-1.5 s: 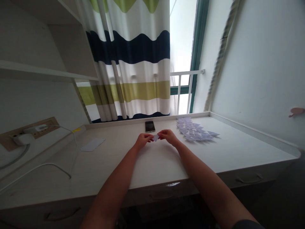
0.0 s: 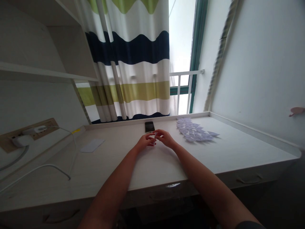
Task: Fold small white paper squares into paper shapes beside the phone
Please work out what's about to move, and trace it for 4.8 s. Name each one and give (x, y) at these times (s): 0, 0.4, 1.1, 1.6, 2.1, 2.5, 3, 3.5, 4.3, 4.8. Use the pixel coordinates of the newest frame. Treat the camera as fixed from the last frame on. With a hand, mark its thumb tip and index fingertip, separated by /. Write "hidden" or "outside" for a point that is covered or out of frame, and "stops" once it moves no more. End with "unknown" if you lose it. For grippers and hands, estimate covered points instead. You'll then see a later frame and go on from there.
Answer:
left hand: (157, 140)/(156, 135) (157, 140)/(156, 135) (158, 140)/(155, 135) (158, 138)/(157, 134) (155, 133)/(155, 133) (154, 134)/(155, 135) (152, 134)/(152, 134) (155, 134)/(154, 134) (156, 136)/(155, 139) (157, 138)/(157, 138)

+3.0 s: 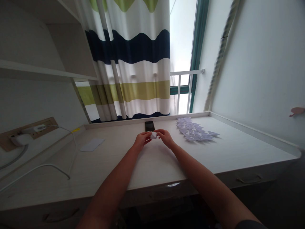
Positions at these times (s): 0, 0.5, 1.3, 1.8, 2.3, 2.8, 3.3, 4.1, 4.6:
left hand: (152, 133)/(151, 133) (155, 133)/(154, 133) (156, 136)/(155, 138) (157, 137)/(157, 137) (156, 135)/(154, 136) (156, 135)/(154, 135) stops

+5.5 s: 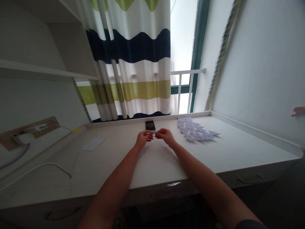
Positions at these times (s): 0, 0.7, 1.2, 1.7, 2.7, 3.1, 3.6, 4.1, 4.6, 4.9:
small folded white paper: (153, 132) (154, 137) (155, 138) (155, 139) (156, 139) (155, 139) (155, 137) (155, 134) stops

